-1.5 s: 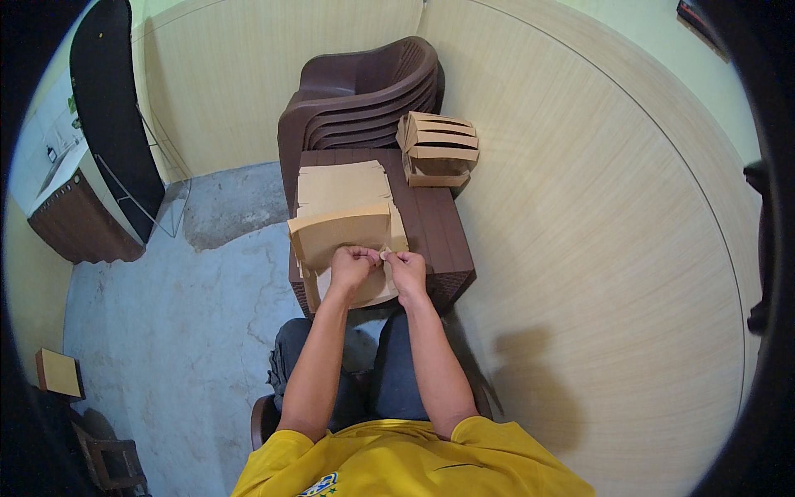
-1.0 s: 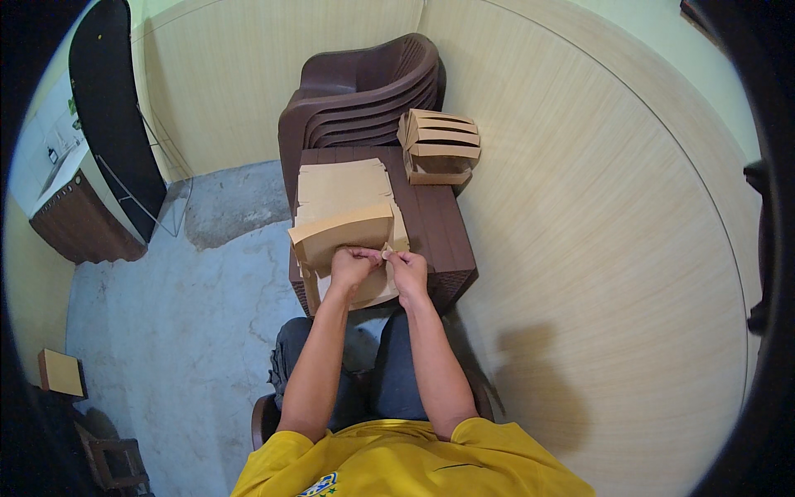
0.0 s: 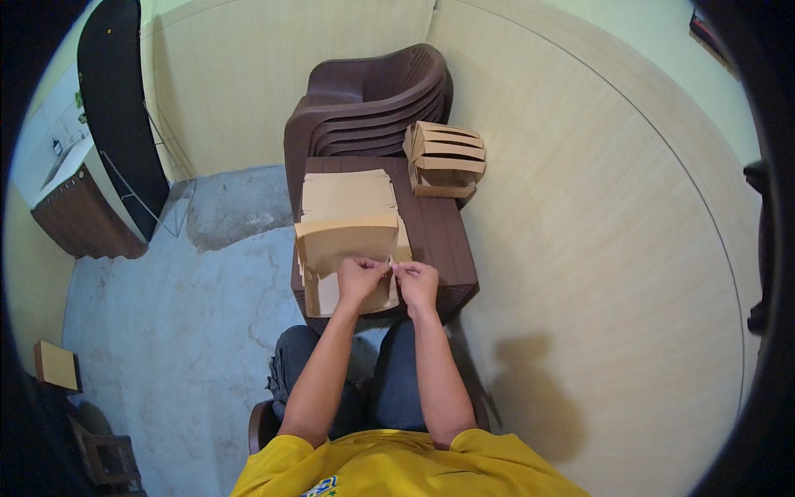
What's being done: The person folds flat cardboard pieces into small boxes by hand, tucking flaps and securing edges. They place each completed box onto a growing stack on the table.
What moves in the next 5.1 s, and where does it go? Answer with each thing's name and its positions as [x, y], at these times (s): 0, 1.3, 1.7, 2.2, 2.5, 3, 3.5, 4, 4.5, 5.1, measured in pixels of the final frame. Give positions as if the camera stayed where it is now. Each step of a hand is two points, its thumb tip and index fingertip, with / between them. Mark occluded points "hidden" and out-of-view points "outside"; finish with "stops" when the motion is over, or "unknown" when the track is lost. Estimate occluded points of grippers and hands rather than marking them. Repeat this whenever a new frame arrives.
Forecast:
folded cardboard box: [348, 263] [354, 269] [368, 236] [374, 228] [363, 222] [359, 199] [344, 208] [343, 207] [344, 204] [356, 207]
stack of nested cardboard boxes: [446, 159] [446, 159] [446, 159] [446, 159] [446, 159] [448, 136] [383, 171] [398, 179] [403, 186] [422, 186]
left hand: [384, 265]/[379, 271] [385, 266]/[378, 268] [366, 262]/[344, 246] [373, 277]/[337, 236] [369, 267]/[329, 231] [360, 246]/[327, 212] [366, 251]/[339, 212] [370, 250]/[336, 197] [349, 230]/[337, 193] [347, 226]/[320, 183]
right hand: [393, 264]/[393, 267] [389, 264]/[395, 264] [408, 244]/[412, 244] [416, 208]/[426, 185] [435, 206]/[437, 188] [438, 183]/[438, 173] [394, 233]/[378, 220] [405, 248]/[395, 233] [406, 248]/[396, 232] [414, 248]/[406, 230]

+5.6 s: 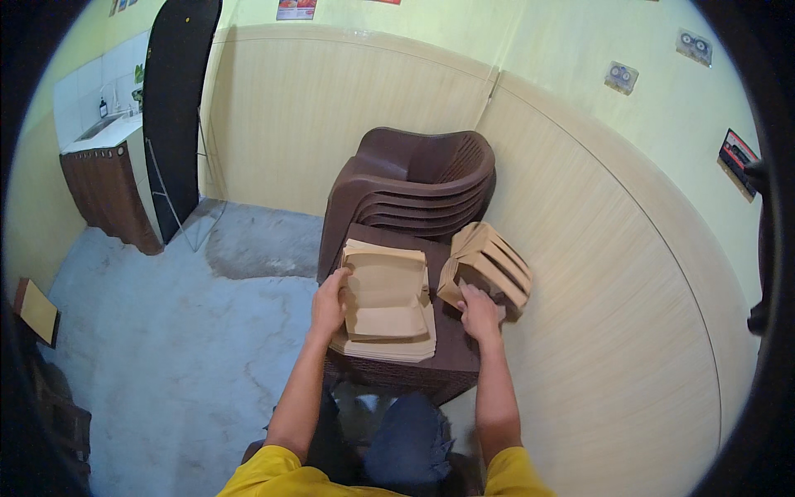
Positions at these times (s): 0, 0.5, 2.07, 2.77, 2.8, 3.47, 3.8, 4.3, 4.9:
folded cardboard box: [385, 293] [381, 300] [376, 311] [388, 308] [388, 308] [373, 307] [371, 301] [374, 316] hidden
stack of nested cardboard boxes: [486, 270] [480, 284] [480, 284] [480, 285] [480, 284] [417, 275] [423, 277] [413, 287] [474, 230]
left hand: [343, 292]/[349, 269] [345, 309]/[357, 285] [353, 309]/[358, 300] [366, 319]/[339, 278] [369, 324]/[341, 279] [392, 347]/[353, 283] [393, 346]/[355, 284] [394, 345]/[354, 285] [394, 342]/[362, 292]
right hand: [462, 304]/[462, 292] [420, 306]/[426, 285] [393, 306]/[388, 307] [458, 315]/[464, 301] [459, 315]/[464, 302] [422, 329]/[412, 318] [423, 337]/[413, 327] [412, 342]/[411, 332] [469, 281]/[464, 269]

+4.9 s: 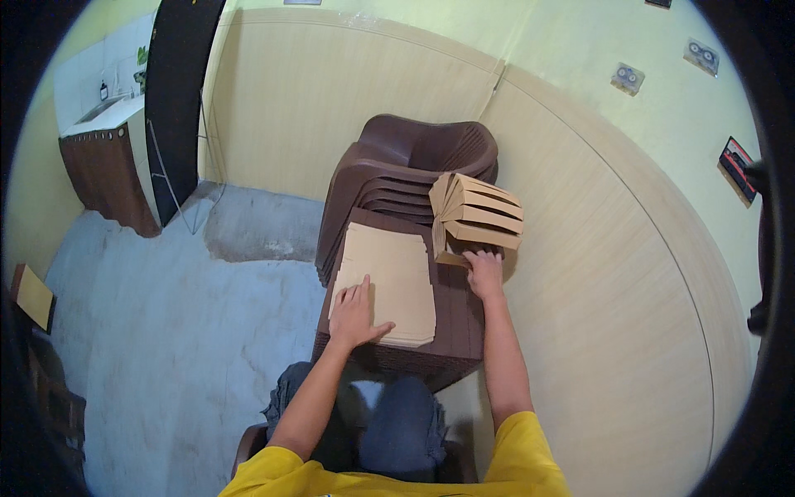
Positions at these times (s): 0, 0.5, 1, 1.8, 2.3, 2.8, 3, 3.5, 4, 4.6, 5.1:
stack of nested cardboard boxes: [476, 219] [480, 237] [482, 243] stops
left hand: [393, 326]/[363, 276] [387, 321]/[371, 289] [361, 316]/[342, 290] [369, 333]/[359, 299] [364, 327]/[362, 318] [361, 324]/[364, 305] [362, 331]/[361, 317] [364, 326]/[363, 319] [352, 332]/[360, 317] [354, 312]/[343, 308] [355, 314]/[355, 306]
right hand: [469, 269]/[463, 257] [465, 277]/[471, 258] [392, 338]/[401, 314] [394, 335]/[405, 320] [401, 333]/[403, 319] [407, 332]/[404, 322] [404, 334]/[404, 320] [402, 336]/[400, 323] [415, 332]/[410, 323] [407, 309]/[427, 291] [364, 314]/[408, 286]

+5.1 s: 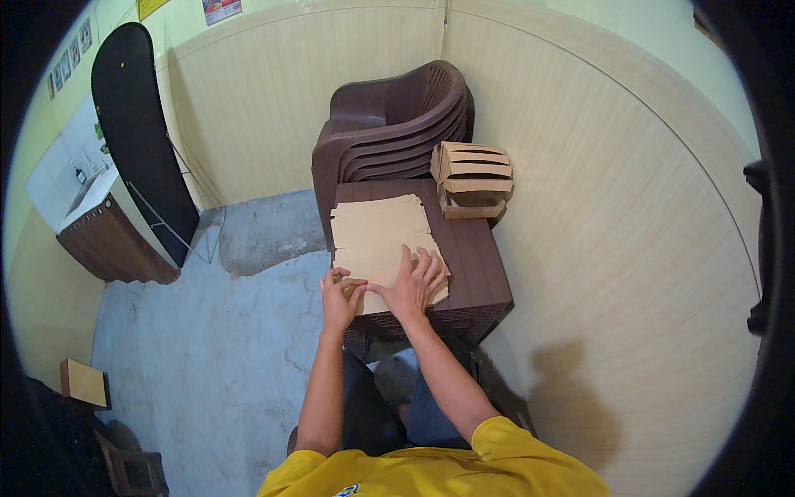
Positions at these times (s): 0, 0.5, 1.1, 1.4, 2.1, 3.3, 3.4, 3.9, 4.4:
flat die-cut cardboard sheet: [384, 244] [385, 246] [385, 245] [385, 244] [354, 260] [355, 269] [355, 270] [361, 268] [361, 273]
left hand: [364, 289]/[363, 282] [363, 290]/[363, 283] [359, 291]/[365, 281] [354, 292]/[365, 281] [402, 321]/[389, 303] [396, 319]/[391, 289] [396, 318]/[392, 285] [407, 300]/[420, 283] [417, 285]/[413, 273]
right hand: [372, 288]/[407, 246] [425, 269]/[463, 233] [430, 267]/[466, 242] [381, 283]/[414, 257] [414, 310]/[394, 284] [404, 315]/[403, 282] [402, 316]/[403, 280] [414, 300]/[426, 274] [420, 291]/[448, 267]

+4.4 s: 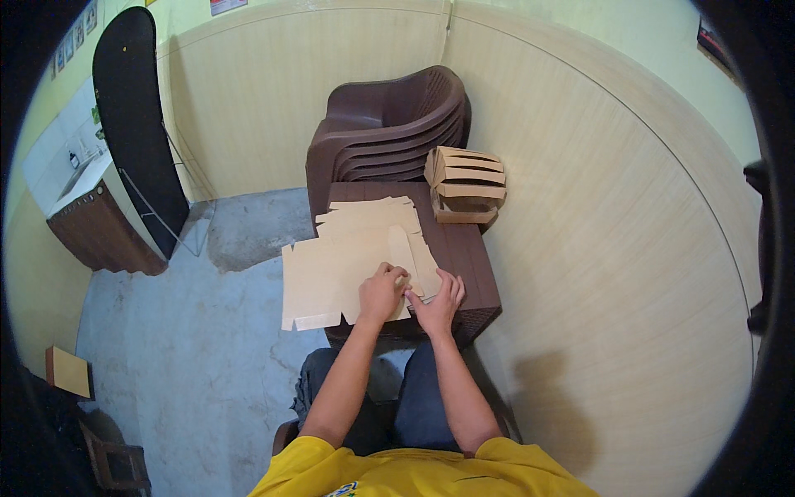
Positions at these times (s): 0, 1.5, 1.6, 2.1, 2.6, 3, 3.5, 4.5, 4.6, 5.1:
flat die-cut cardboard sheet: [352, 272] [379, 251] [379, 253] [373, 255] stops
left hand: [407, 286]/[404, 275] [364, 292]/[377, 289] [370, 291]/[380, 282] [401, 298]/[399, 284] [398, 302]/[404, 286] [407, 298]/[403, 292] [405, 299]/[403, 290] [399, 281]/[401, 266] stops
right hand: [409, 293]/[438, 270] [439, 304]/[439, 282] [436, 304]/[439, 287] [418, 299]/[429, 290] [407, 320]/[414, 294] [414, 299]/[425, 296] [413, 280]/[431, 278] [416, 280]/[421, 275] [415, 278]/[422, 274] [406, 274]/[426, 276]

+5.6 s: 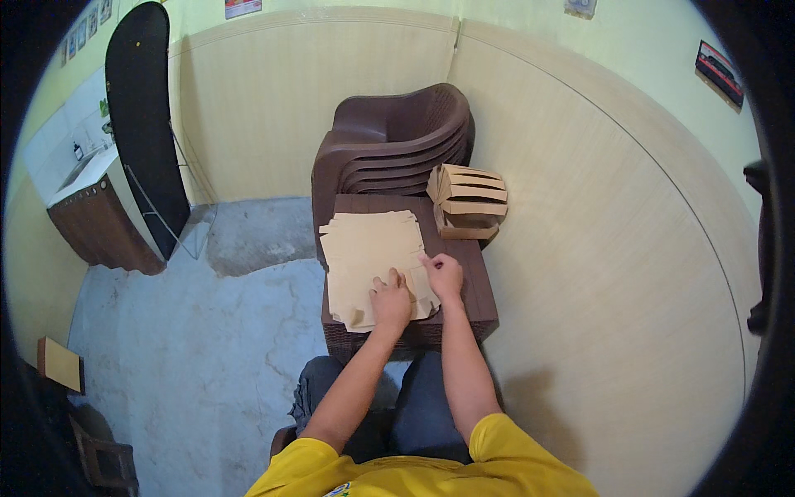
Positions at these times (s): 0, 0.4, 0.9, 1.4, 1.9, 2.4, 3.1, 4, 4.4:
flat die-cut cardboard sheet: [376, 267] [363, 271] [351, 272] [353, 279] [346, 280] [339, 298] [351, 311] stops
left hand: [403, 292]/[398, 278] [381, 263]/[380, 243] [375, 331]/[369, 305] [386, 308]/[379, 300] [370, 297]/[376, 282] [380, 291]/[375, 298] [375, 290]/[376, 269] [375, 296]/[376, 273] [366, 288]/[367, 269]
right hand: [423, 257]/[434, 267] [403, 296]/[410, 290] [381, 295]/[382, 277] [404, 298]/[400, 294] [399, 278]/[412, 255] [382, 287]/[406, 264] [382, 294]/[393, 294] [385, 279]/[399, 280] [388, 304]/[401, 299]

